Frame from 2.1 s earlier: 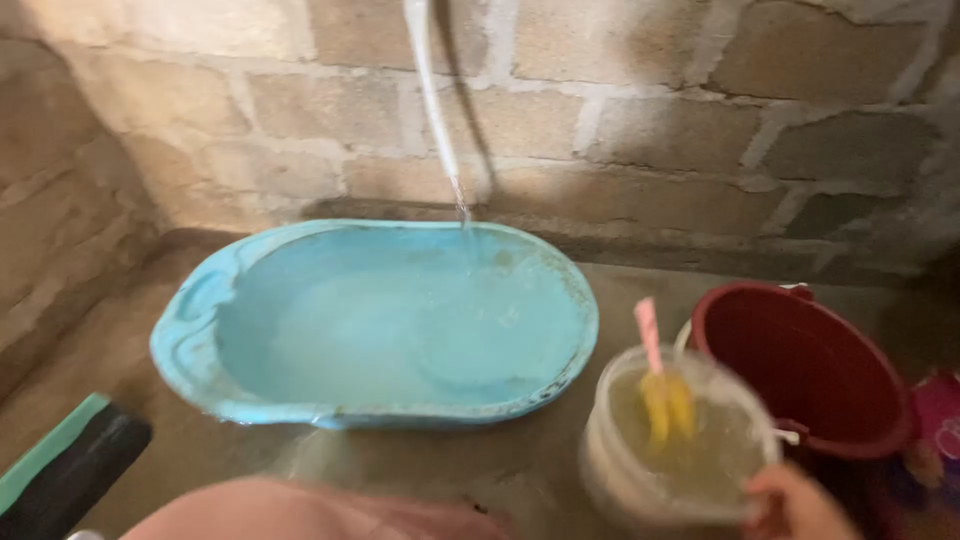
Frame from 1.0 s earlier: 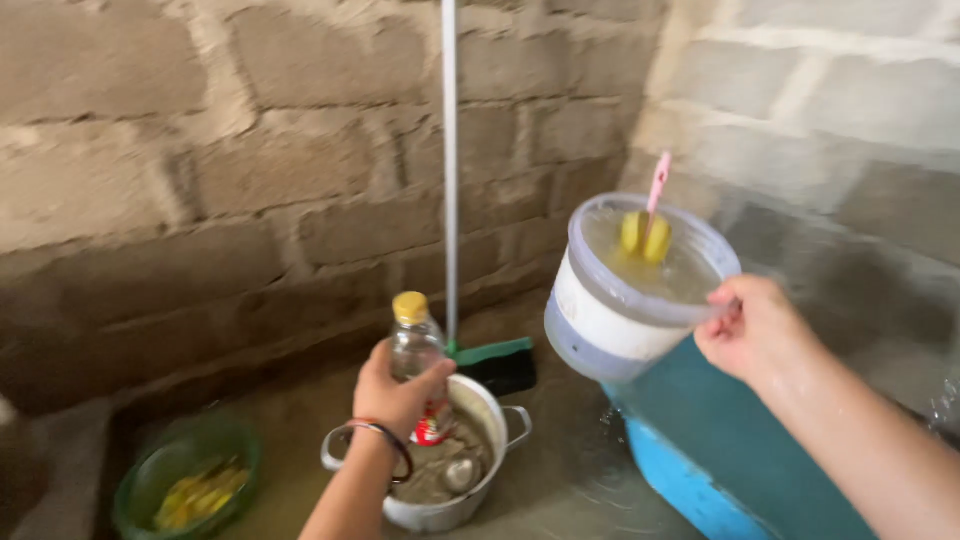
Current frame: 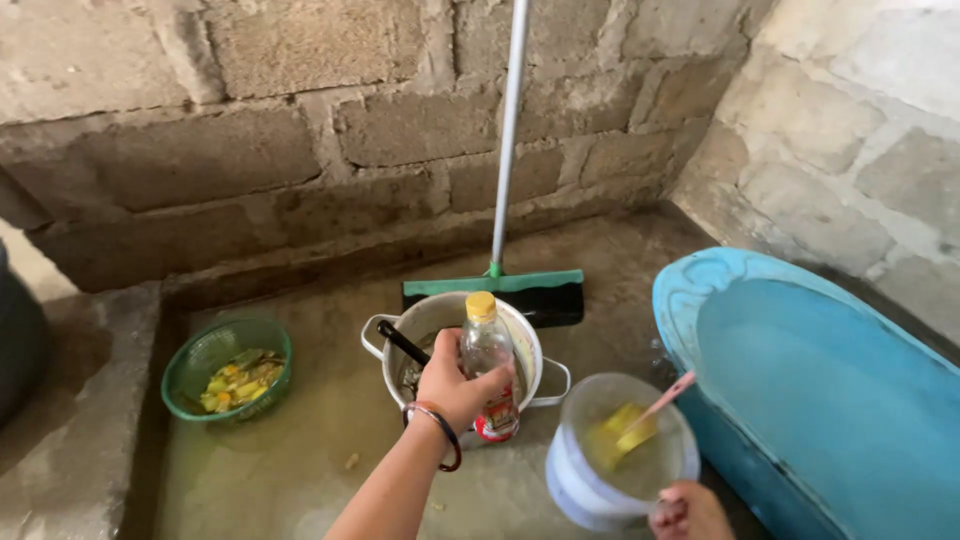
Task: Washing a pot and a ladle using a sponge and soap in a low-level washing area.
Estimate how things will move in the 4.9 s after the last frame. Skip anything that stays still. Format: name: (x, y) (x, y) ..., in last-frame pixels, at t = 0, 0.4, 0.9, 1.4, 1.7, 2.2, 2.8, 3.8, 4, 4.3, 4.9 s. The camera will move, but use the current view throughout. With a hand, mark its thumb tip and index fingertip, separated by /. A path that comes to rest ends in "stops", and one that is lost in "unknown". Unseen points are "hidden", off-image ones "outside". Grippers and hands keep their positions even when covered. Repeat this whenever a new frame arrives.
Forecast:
translucent plastic bucket: (621, 453) (619, 480) stops
yellow sponge with pink handle: (622, 432) (622, 432) (622, 432) (622, 432) (622, 432) (622, 432) (650, 449) (630, 459) (624, 458) stops
dish soap bottle with red label: (489, 370) (546, 382) (508, 394) (547, 372) (594, 315) (613, 326) (650, 331) (675, 322) (669, 321) (667, 320) (644, 327)
yellow bottle cap: (480, 306) (593, 350) (633, 403) (676, 388) (673, 405) (668, 432) (664, 458) hidden hidden hidden hidden
left hand: (510, 373)/(472, 344) (566, 410)/(543, 347) (568, 428)/(571, 368) (566, 414)/(588, 364) (629, 393)/(658, 359) (647, 332)/(619, 309) (692, 350)/(666, 311) (731, 347)/(701, 296) (724, 341)/(697, 296) (725, 337)/(692, 288) (694, 325)/(659, 296)
right hand: (663, 494)/(668, 508) (693, 427)/(703, 423) (626, 387)/(630, 402) (660, 396)/(655, 379) (622, 417)/(603, 376) (635, 435)/(619, 358) (645, 436)/(641, 429) (638, 435)/(634, 431) (639, 438)/(639, 434) (640, 438)/(635, 433) (654, 414)/(650, 421)

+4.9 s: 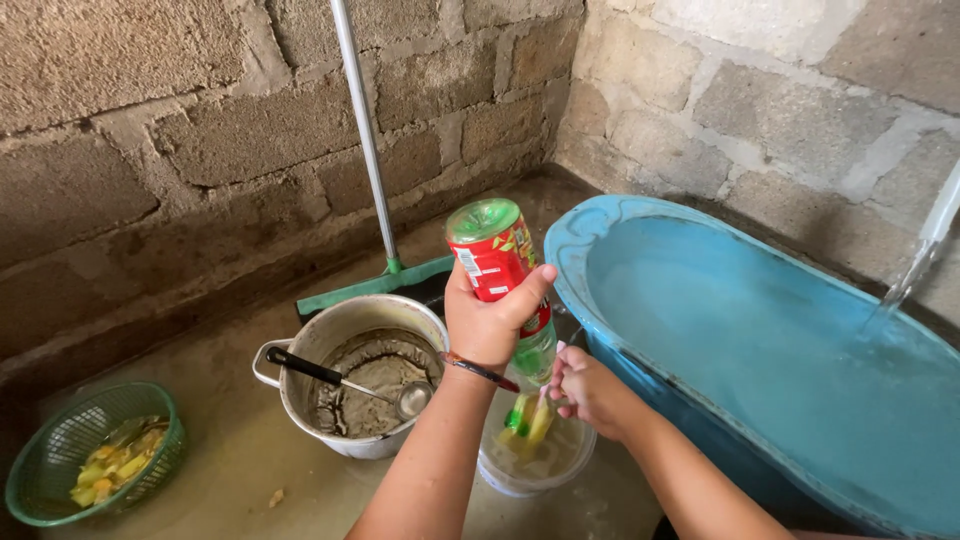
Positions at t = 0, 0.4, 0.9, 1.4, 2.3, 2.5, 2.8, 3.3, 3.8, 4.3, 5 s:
dish soap bottle with red label: (506, 285) (418, 302) (394, 315) (279, 313) outside outside outside outside outside hidden hidden
yellow bottle cap: hidden (533, 338) (469, 328) (410, 349) (99, 446) outside outside outside outside hidden hidden
left hand: (547, 272)/(515, 251) (393, 263)/(403, 268) (350, 293)/(391, 288) (239, 278)/(244, 276) outside outside outside outside outside (34, 530)/(50, 519) (382, 396)/(380, 386)
right hand: (556, 366)/(554, 373) (532, 356)/(525, 327) (484, 337)/(466, 301) (422, 338)/(410, 339) (250, 398)/(218, 434) (285, 398)/(270, 420) (316, 418)/(309, 428) (274, 468)/(267, 465) (320, 402)/(308, 406) (552, 447)/(512, 447) (502, 409)/(500, 399)

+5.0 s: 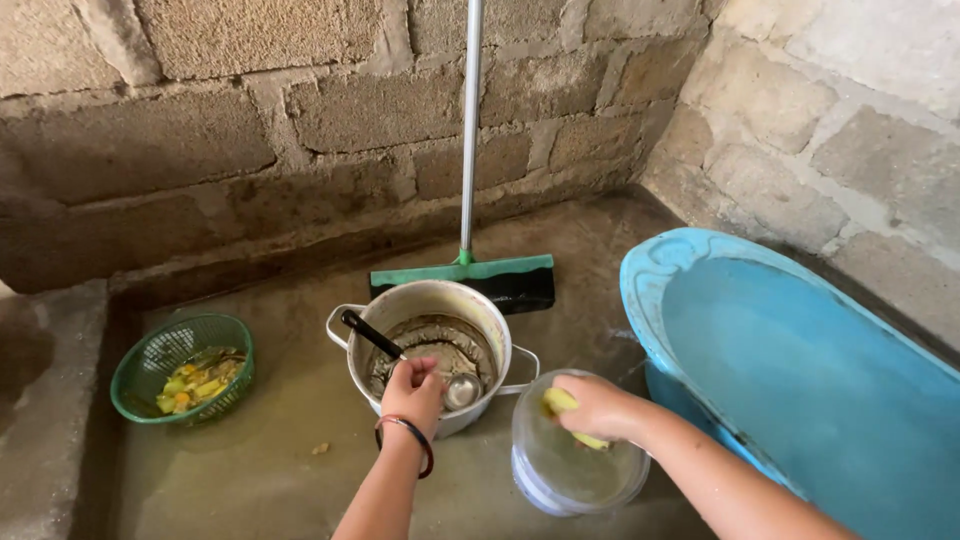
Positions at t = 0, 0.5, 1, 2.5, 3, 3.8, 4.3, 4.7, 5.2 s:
yellow sponge with pink handle: (574, 415) (555, 430) (544, 429) (456, 212) (381, 225) (197, 177) (443, 224) (425, 295) (388, 299)
metal ladle with black handle: (399, 354) (399, 354) (404, 365) (496, 276) (441, 287) (438, 285) (437, 283) (449, 274) (424, 267)
left hand: (435, 374)/(434, 364) (427, 381)/(429, 356) (421, 376)/(414, 367) (491, 326)/(486, 278) (451, 315)/(469, 291) (441, 312)/(451, 290) (434, 286)/(448, 297) (435, 278)/(455, 309) (442, 294)/(420, 247)
right hand: (552, 412)/(550, 401) (573, 449)/(568, 417) (549, 480)/(542, 461) (478, 237)/(496, 235) (459, 224)/(461, 202) (378, 268)/(352, 233) (478, 204)/(456, 209) (463, 220)/(451, 236) (443, 248)/(440, 245)

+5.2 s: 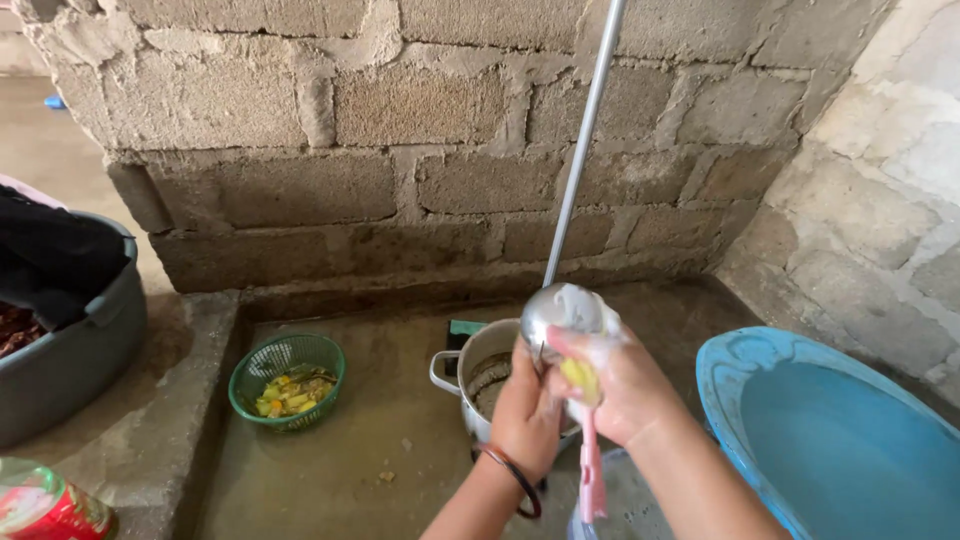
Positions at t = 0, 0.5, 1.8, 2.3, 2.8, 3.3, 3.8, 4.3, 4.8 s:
yellow sponge with pink handle: (581, 376) (591, 312) (614, 335) (597, 402) (564, 341) (606, 348) (651, 310) (667, 308) (618, 339)
metal ladle with black handle: (546, 339) (526, 361) (560, 360) (575, 367) (592, 310) (617, 329) (641, 319) (635, 352) (568, 356)
left hand: (558, 365)/(542, 320) (543, 356)/(559, 345) (570, 379)/(575, 375) (565, 353)/(564, 390) (567, 395)/(577, 388) (585, 423)/(563, 407) (608, 407)/(594, 415) (604, 403)/(605, 451) (566, 392)/(573, 393)
right hand: (561, 323)/(554, 319) (580, 307)/(595, 277) (586, 308)/(589, 299) (601, 319)/(586, 337) (535, 349)/(572, 311) (587, 331)/(592, 328) (623, 290)/(629, 311) (635, 297)/(639, 304) (587, 340)/(603, 334)

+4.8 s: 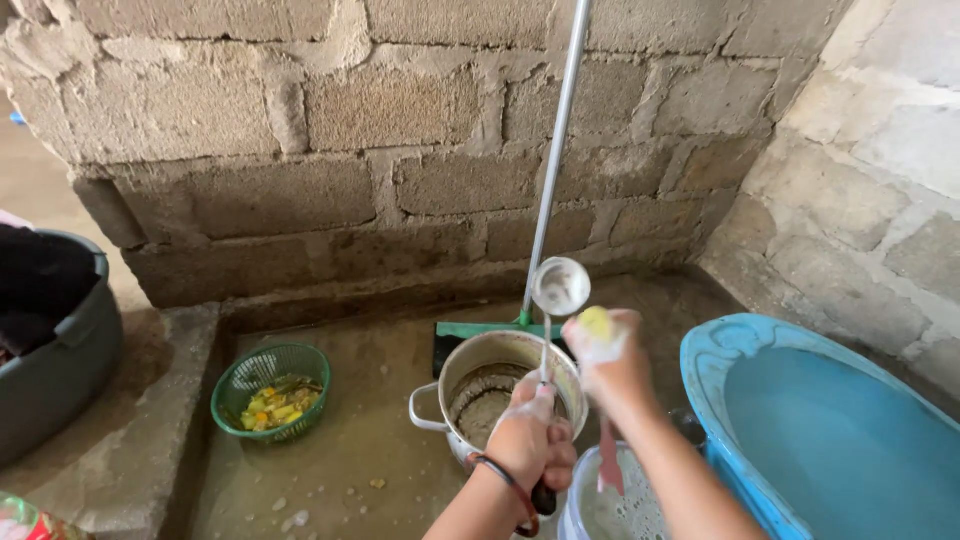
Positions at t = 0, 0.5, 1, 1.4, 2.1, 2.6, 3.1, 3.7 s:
yellow sponge with pink handle: (597, 333) (645, 290) (599, 317) (518, 329) (450, 371) (480, 346) (495, 324) (519, 334)
metal ladle with black handle: (547, 353) (610, 365) (585, 373) (530, 317) (460, 315) (456, 311) (198, 305) (137, 296)
left hand: (547, 389)/(553, 389) (614, 420)/(621, 406) (581, 432)/(583, 407) (531, 409)/(520, 395) (438, 367)/(462, 389) (454, 355)/(465, 373) (244, 310)/(240, 301) (157, 331)/(176, 322)
right hand: (566, 336)/(583, 329) (631, 306)/(639, 278) (584, 315)/(606, 310) (515, 346)/(521, 312) (439, 375)/(438, 353) (470, 353)/(469, 338) (493, 312)/(474, 327) (524, 313)/(504, 318)

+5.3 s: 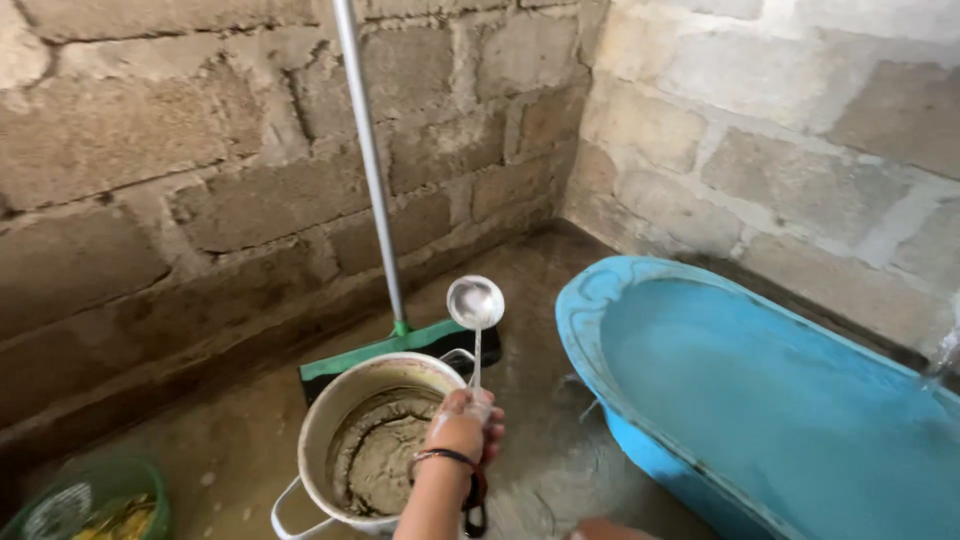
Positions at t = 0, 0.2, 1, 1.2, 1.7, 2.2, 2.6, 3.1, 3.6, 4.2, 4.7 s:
metal ladle with black handle: (477, 368) (522, 384) (546, 401) (545, 426) (545, 444) (533, 410) (515, 391) (534, 378) (517, 373) (505, 413) (521, 422)
left hand: (480, 399)/(489, 398) (534, 408)/(533, 400) (554, 414)/(563, 411) (557, 432)/(566, 433) (553, 455)/(573, 453) (539, 437)/(546, 423) (523, 377)/(534, 389) (542, 378)/(552, 368) (529, 377)/(533, 363) (527, 409)/(521, 373) (517, 453)/(525, 447)

